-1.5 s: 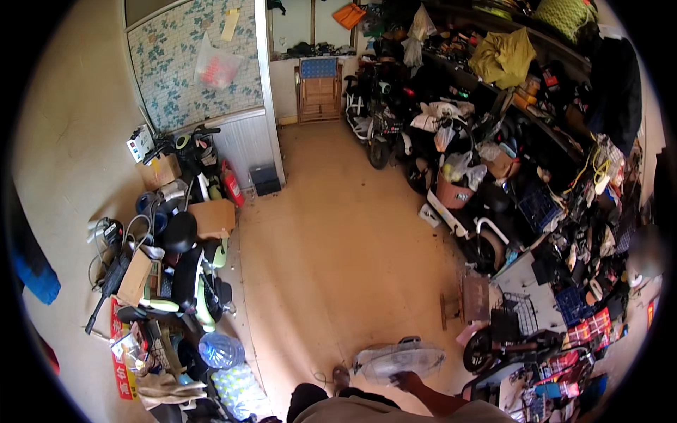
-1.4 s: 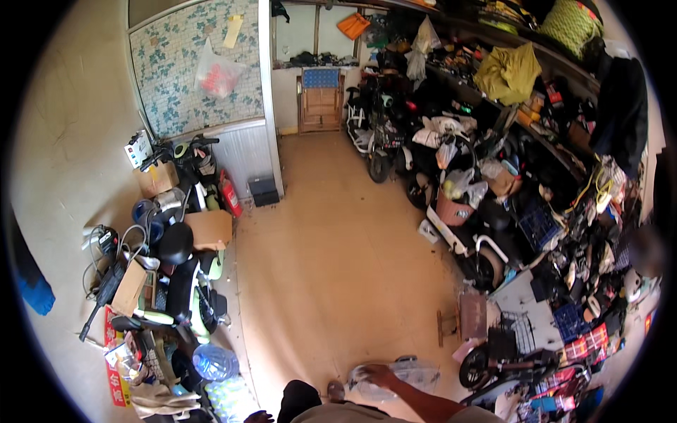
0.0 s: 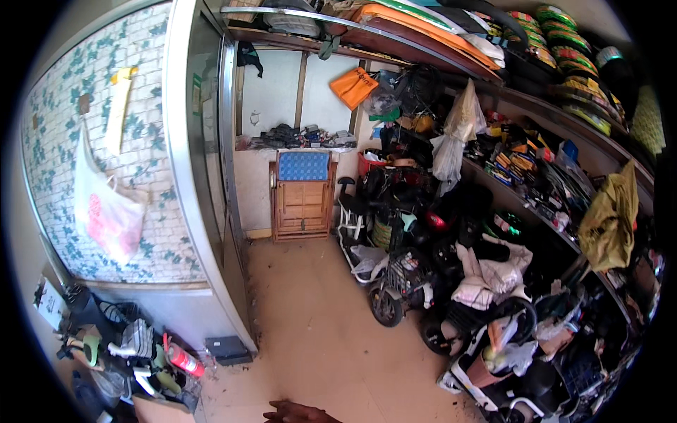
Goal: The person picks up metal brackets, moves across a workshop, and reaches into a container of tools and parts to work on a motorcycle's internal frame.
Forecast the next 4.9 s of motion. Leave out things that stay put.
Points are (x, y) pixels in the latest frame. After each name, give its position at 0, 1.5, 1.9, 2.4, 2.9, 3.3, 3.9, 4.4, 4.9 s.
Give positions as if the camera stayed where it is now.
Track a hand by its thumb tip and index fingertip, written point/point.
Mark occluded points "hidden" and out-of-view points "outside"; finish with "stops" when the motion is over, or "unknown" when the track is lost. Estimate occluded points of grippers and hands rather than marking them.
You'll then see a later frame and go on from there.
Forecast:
metal U-shaped kickstand bracket: hidden (378, 167) (378, 173) (379, 164) (390, 153) (364, 159) (337, 159) (337, 173) (344, 190)
left hand: (317, 421)/(325, 407) (274, 237)/(273, 242) (283, 224)/(281, 229) (291, 231)/(290, 234) (322, 194)/(322, 197) (345, 164)/(350, 161) (327, 152)/(331, 156) (332, 155)/(339, 169) (346, 186)/(348, 194)
right hand: (288, 419)/(276, 405) (383, 181)/(389, 176) (388, 183)/(391, 179) (392, 172)/(393, 170) (404, 168)/(407, 166) (367, 179)/(369, 180) (359, 171)/(360, 178) (351, 185)/(348, 188) (339, 189)/(341, 192)

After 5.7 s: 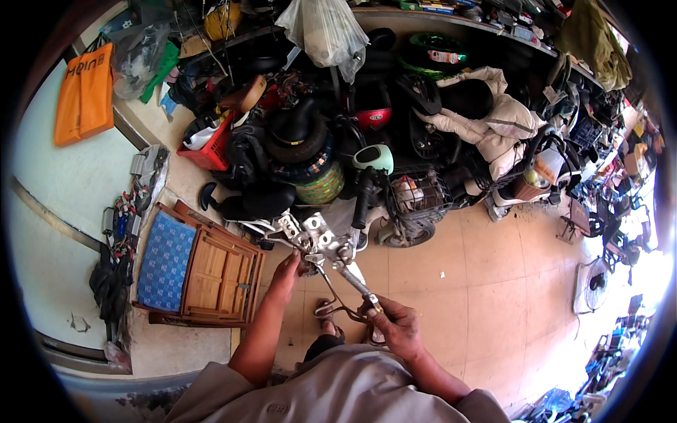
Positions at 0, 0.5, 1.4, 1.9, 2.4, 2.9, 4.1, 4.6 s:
metal U-shaped kickstand bracket: (330, 270) (343, 271) (370, 312) (380, 303) (422, 306) (479, 327) (578, 324) (607, 326)
left hand: (295, 253)/(306, 254) (314, 264)/(333, 263) (301, 273)/(328, 275) (321, 272)/(345, 273) (398, 274)/(412, 280) (483, 331)/(489, 314) (598, 306)/(592, 308) (618, 298)/(612, 309)
right hand: (370, 311)/(363, 302) (369, 319)/(363, 312) (414, 316)/(409, 306) (417, 316)/(410, 314) (438, 328)/(431, 326) (474, 336)/(461, 334) (563, 342)/(556, 340) (602, 347)/(598, 346)

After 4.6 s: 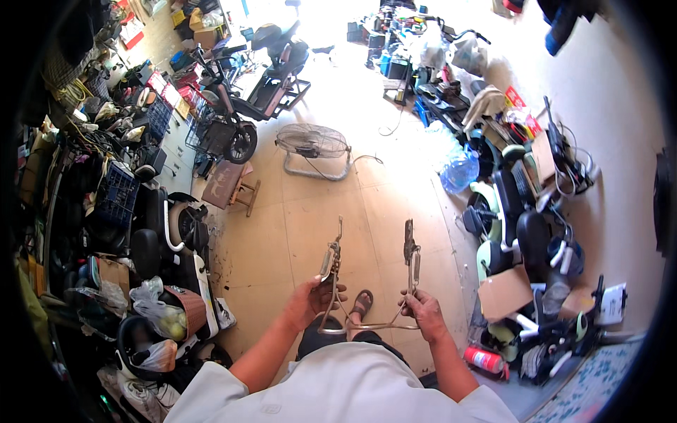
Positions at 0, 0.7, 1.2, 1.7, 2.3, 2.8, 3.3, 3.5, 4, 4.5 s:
metal U-shaped kickstand bracket: (368, 296) (375, 122) (394, 63) (382, 41) (359, 10) (339, 4) (325, 0) outside outside outside
left hand: (317, 278)/(338, 281) (332, 106)/(351, 120) (352, 56)/(371, 64) (353, 30)/(363, 39) (344, 2)/(338, 9) outside/(320, 1) outside outside outside/(305, 1) outside
right hand: (407, 296)/(402, 294) (414, 127)/(407, 125) (420, 63)/(414, 62) (396, 44)/(397, 49) (373, 15)/(374, 19) (351, 7)/(353, 10) (337, 3)/(338, 5) (333, 3)/(335, 4) outside outside

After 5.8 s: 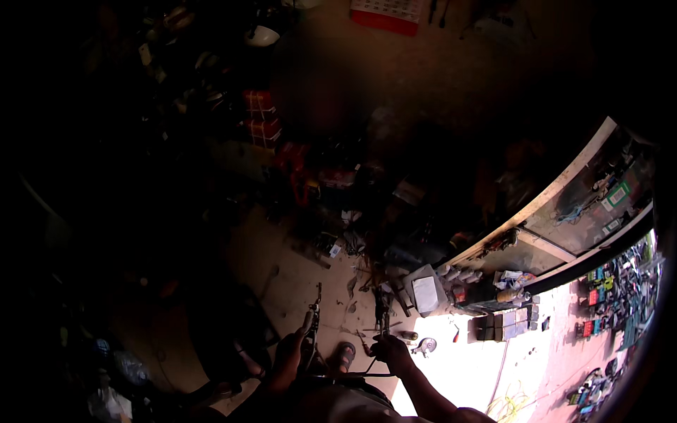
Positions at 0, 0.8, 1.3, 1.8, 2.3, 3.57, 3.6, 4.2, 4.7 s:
metal U-shaped kickstand bracket: (344, 344) (321, 257) (320, 244) (305, 257) (306, 252) (307, 164) stops
left hand: (298, 330)/(308, 342) (292, 247)/(293, 253) (303, 220)/(304, 225) (295, 236)/(293, 238) (292, 228)/(289, 226) (334, 166)/(325, 160) stops
right hand: (375, 351)/(374, 342) (349, 261)/(350, 260) (339, 248)/(340, 250) (326, 252)/(328, 251) (334, 251)/(336, 254) (348, 157)/(358, 154) (348, 157)/(357, 153) (332, 151)/(337, 150) (331, 151)/(328, 148)

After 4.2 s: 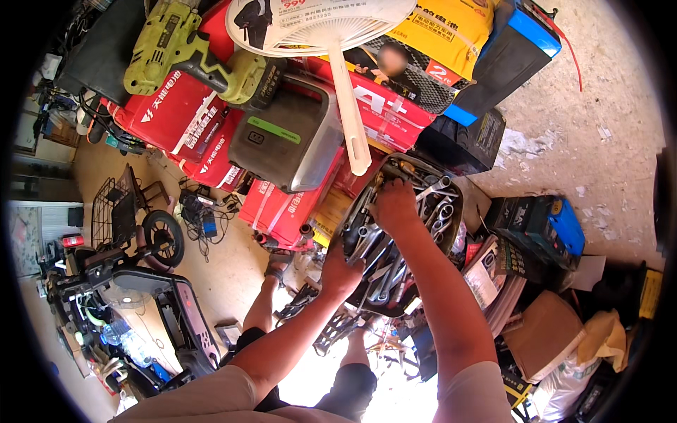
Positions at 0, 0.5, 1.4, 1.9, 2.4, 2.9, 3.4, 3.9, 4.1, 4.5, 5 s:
bunch of metal wrenches: (407, 233) (407, 233) (407, 233) (407, 233) (407, 233) (407, 233) (429, 227) (418, 231) (411, 232) (402, 233) (402, 233)
left hand: (361, 260)/(340, 237) (370, 259)/(348, 230) (374, 270)/(374, 255) (379, 259)/(365, 235) (382, 268)/(373, 248) (396, 274)/(380, 254) (412, 280)/(384, 251) (409, 287)/(390, 248) (405, 288)/(395, 253) (405, 284)/(396, 265) (411, 283)/(404, 265)
right hand: (372, 207)/(385, 201) (369, 222)/(363, 210) (362, 230)/(362, 221) (370, 241)/(375, 243) (368, 236)/(370, 235) (376, 231)/(380, 228) (392, 243)/(393, 239) (395, 244)/(390, 231) (398, 239)/(393, 227) (364, 248)/(361, 237) (366, 275)/(370, 269)

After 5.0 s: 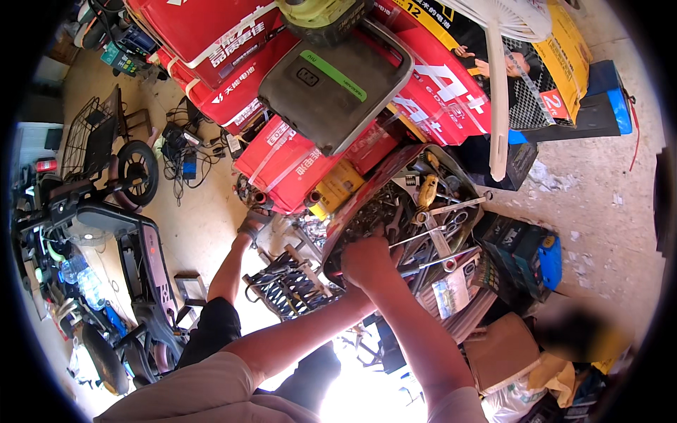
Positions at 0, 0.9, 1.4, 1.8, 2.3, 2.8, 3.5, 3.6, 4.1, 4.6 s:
bunch of metal wrenches: (434, 235) (434, 235) (434, 235) (420, 226) (448, 212) (466, 196) (468, 194) (465, 191) (460, 192) (456, 188)
left hand: (405, 276)/(401, 256) (398, 268)/(395, 248) (397, 279)/(397, 244) (392, 278)/(387, 236) (385, 270)/(372, 224) (427, 181)/(415, 143) (416, 204)/(415, 177) (425, 183)/(421, 153) (404, 225)/(399, 204) (408, 167)/(407, 150)
right hand: (356, 258)/(361, 252) (353, 233)/(360, 211) (405, 183)/(423, 162) (415, 184)/(422, 160) (446, 197)/(455, 177) (442, 210)/(456, 188) (440, 211)/(458, 189) (437, 207)/(455, 186) stops

